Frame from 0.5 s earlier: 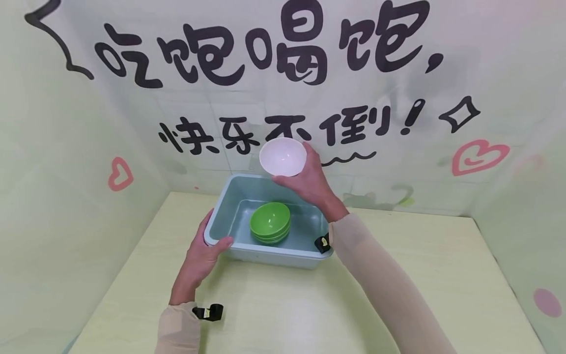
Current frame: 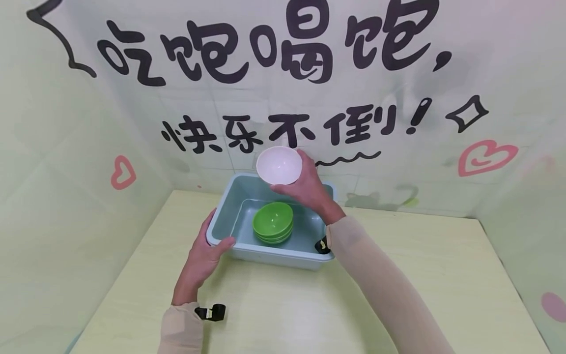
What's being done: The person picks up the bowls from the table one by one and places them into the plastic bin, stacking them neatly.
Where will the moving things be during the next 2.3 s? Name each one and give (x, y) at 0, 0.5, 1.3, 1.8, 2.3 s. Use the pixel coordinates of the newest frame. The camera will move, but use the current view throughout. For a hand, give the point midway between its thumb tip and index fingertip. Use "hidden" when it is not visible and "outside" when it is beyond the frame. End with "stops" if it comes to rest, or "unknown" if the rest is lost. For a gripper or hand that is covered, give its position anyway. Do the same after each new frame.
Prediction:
white bowl: (279, 166) (267, 185) (268, 207) (270, 212) (273, 216)
right hand: (277, 167) (264, 185) (265, 205) (268, 209) (272, 213)

